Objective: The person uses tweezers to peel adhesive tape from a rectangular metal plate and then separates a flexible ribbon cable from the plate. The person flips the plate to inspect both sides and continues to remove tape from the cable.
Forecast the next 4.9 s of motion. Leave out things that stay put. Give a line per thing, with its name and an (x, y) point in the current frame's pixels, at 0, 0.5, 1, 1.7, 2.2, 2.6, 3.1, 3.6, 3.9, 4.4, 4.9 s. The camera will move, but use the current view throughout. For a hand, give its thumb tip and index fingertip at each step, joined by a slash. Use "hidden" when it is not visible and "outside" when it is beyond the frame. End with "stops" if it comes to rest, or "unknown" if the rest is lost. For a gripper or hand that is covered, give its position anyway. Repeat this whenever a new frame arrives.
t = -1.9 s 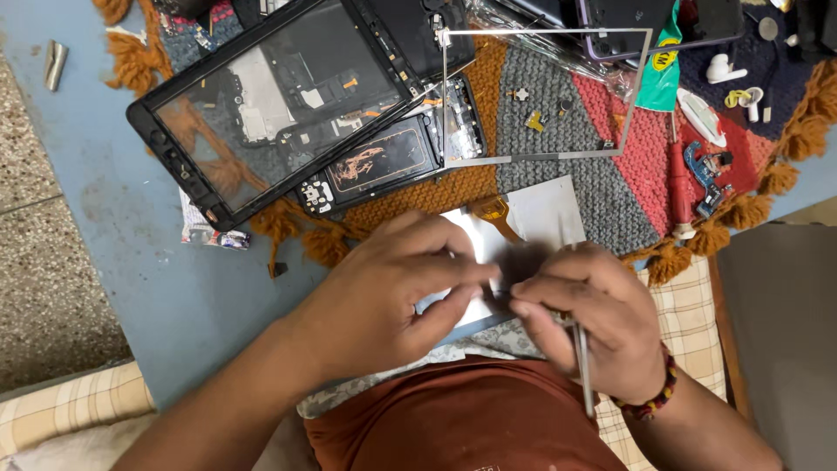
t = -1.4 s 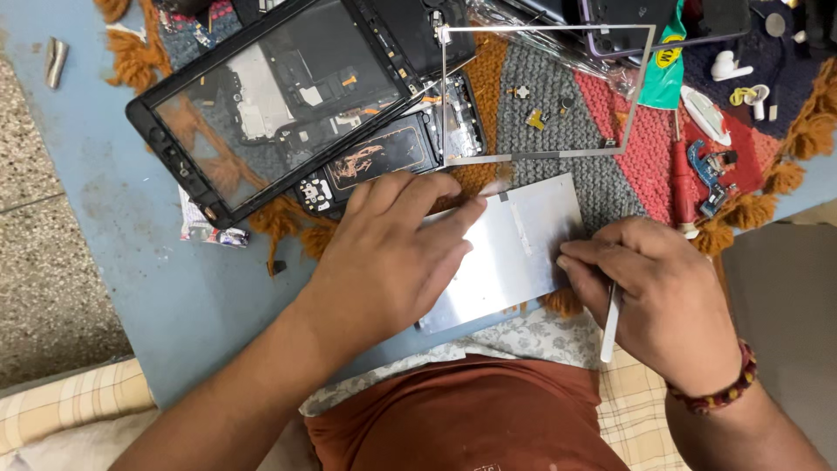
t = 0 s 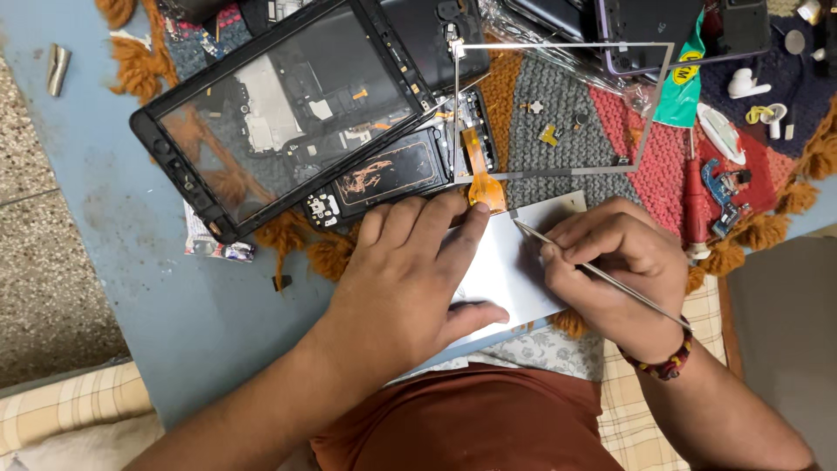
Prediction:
metal tweezers: (599, 272) (591, 276) (629, 251) (610, 296) (649, 275) (616, 287) (594, 283) (591, 287) (588, 287) stops
right hand: (547, 258)/(572, 264) (539, 255)/(563, 258) (572, 240)/(593, 237) (560, 274)/(588, 265) (568, 281)/(604, 262) (547, 259)/(575, 254) (533, 251)/(551, 243) (530, 250)/(549, 248) stops

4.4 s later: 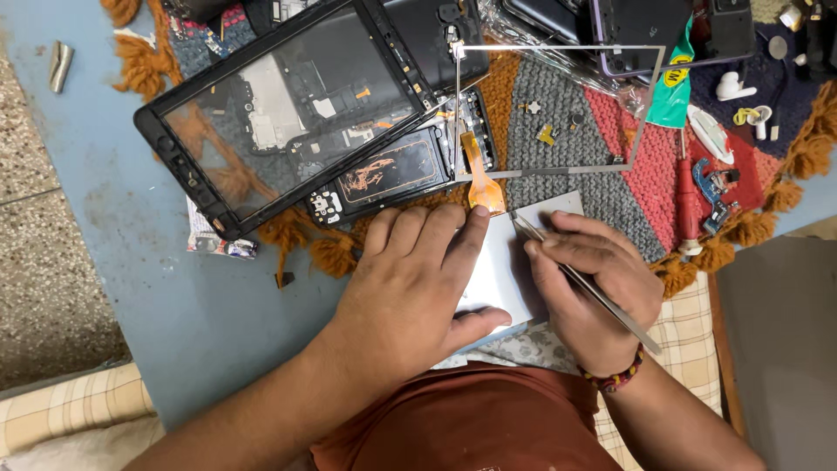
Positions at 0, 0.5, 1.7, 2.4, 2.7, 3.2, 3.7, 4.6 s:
metal tweezers: (586, 284) (585, 284) (569, 289) (570, 288) (567, 285) (647, 261) (555, 238) (526, 241)
right hand: (530, 247)/(550, 247) (529, 249)/(547, 246) (519, 244)/(537, 243) (520, 243)/(536, 239) (520, 242)/(533, 235) (587, 215)/(593, 209) (526, 223)/(523, 200) (527, 237)/(519, 211)

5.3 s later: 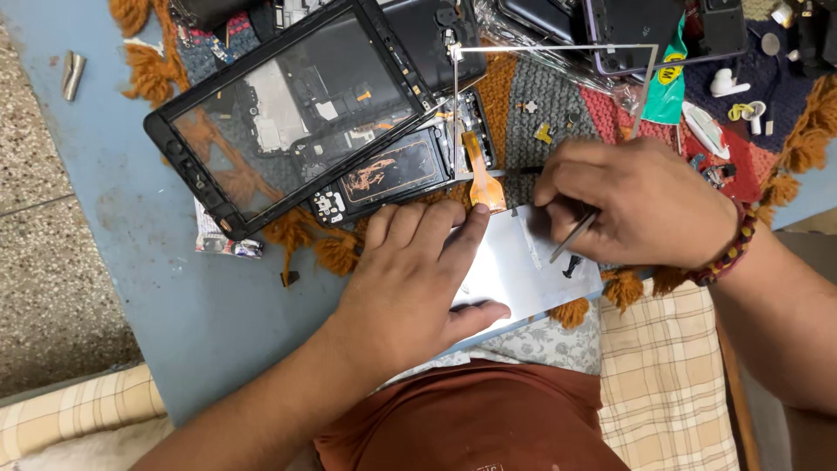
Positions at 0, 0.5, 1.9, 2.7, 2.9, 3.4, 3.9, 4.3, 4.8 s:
metal tweezers: (579, 229) (610, 240) (608, 268) (610, 292) (608, 331) (599, 334) (599, 330) (600, 328) (630, 300)
rectangular silver metal plate: (507, 268) (512, 271) (515, 277) (515, 277) (513, 276) (512, 277) (510, 278) (510, 277) (524, 272)
orange ribbon cable: (484, 183) (505, 185) (495, 207) hidden hidden hidden hidden hidden (489, 234)
left hand: (503, 311)/(480, 211) (497, 314)/(488, 213) (488, 243)/(481, 233) (481, 260)/(487, 239) (483, 259)/(484, 237) (481, 260)/(482, 240) (481, 261)/(482, 239) (480, 260)/(484, 240) (480, 279)/(480, 267)
right hand: (550, 212)/(552, 202) (568, 237)/(567, 209) (566, 265)/(563, 235) (572, 294)/(569, 263) (559, 358)/(561, 298) (561, 344)/(555, 301) (557, 338)/(558, 297) (557, 335)/(558, 294) (588, 310)/(587, 270)

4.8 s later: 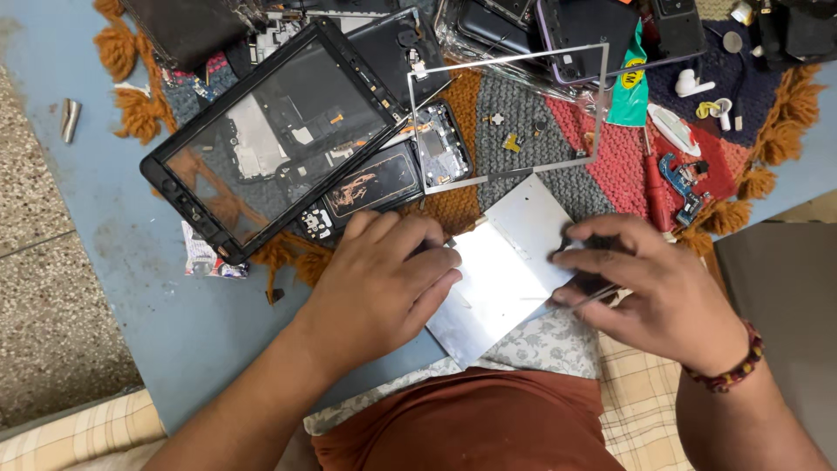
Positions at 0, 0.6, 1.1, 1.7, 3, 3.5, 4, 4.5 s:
metal tweezers: (604, 292) (617, 279) (623, 279) (624, 243) (596, 347) (589, 347) (576, 346) (615, 339)
rectangular silver metal plate: (497, 271) (508, 285) (507, 284) (509, 263) (509, 252) stops
orange ribbon cable: (458, 237) (474, 260) (472, 258) (468, 249) (462, 239) (481, 244) stops
left hand: (451, 280)/(451, 269) (459, 329)/(465, 289) (445, 367)/(464, 292) (454, 363)/(460, 308) (475, 333)/(473, 255) (477, 348)/(469, 259) stops
right hand: (566, 305)/(561, 266) (583, 275)/(589, 232) (585, 271)/(595, 230) (583, 231)/(588, 197) (546, 339)/(567, 339) (537, 336)/(559, 339) (530, 336)/(548, 337) (571, 322)/(563, 313)

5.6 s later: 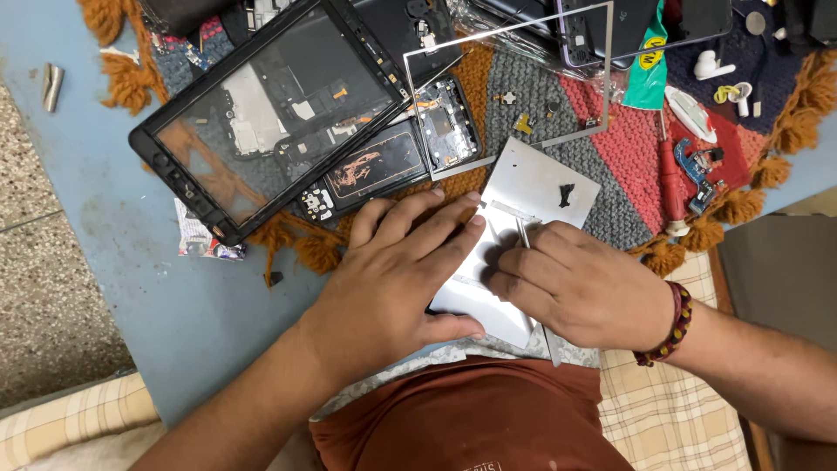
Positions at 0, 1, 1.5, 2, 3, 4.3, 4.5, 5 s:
metal tweezers: (539, 290) (530, 263) (672, 226) (653, 265) (701, 249) (593, 311) (593, 298) (625, 279)
orange ribbon cable: (464, 222) (462, 218) (461, 216) (463, 218) (463, 217) hidden hidden (427, 202)
left hand: (477, 333)/(476, 223) (475, 336)/(475, 236) (479, 333)/(476, 219) (481, 331)/(480, 220) (480, 331)/(479, 218) (459, 222)/(451, 204) (480, 249)/(477, 226) (498, 285)/(494, 228)
right hand: (528, 304)/(494, 274) (498, 263)/(493, 247) (630, 166)/(647, 163) (628, 227)/(622, 206) (654, 223)/(695, 243) (547, 301)/(572, 302) (562, 297)/(586, 297) (574, 260)/(600, 271)

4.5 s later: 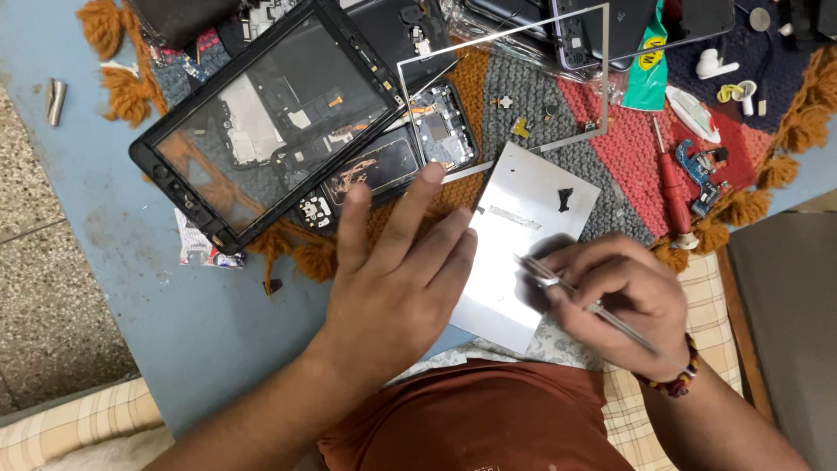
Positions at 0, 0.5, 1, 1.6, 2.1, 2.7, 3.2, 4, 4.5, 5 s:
metal tweezers: (586, 302) (619, 282) (607, 291) (585, 278) (621, 283) (625, 269) (604, 266) (573, 248) (567, 242) (556, 249)
orange ribbon cable: hidden (413, 209) (432, 213) stops
left hand: (468, 255)/(464, 233) (487, 292)/(482, 234) (483, 295)/(480, 238) (481, 295)/(478, 236) (481, 295)/(479, 235) (481, 290)/(478, 234) (481, 292)/(478, 236) stops
right hand: (556, 302)/(579, 302) (567, 264)/(594, 274) (552, 266)/(582, 279) (541, 256)/(562, 259) (571, 262)/(600, 267) (578, 260)/(598, 262) (566, 259)/(585, 259) (554, 239)/(534, 217) (540, 232)/(536, 215) (527, 213)/(533, 198)

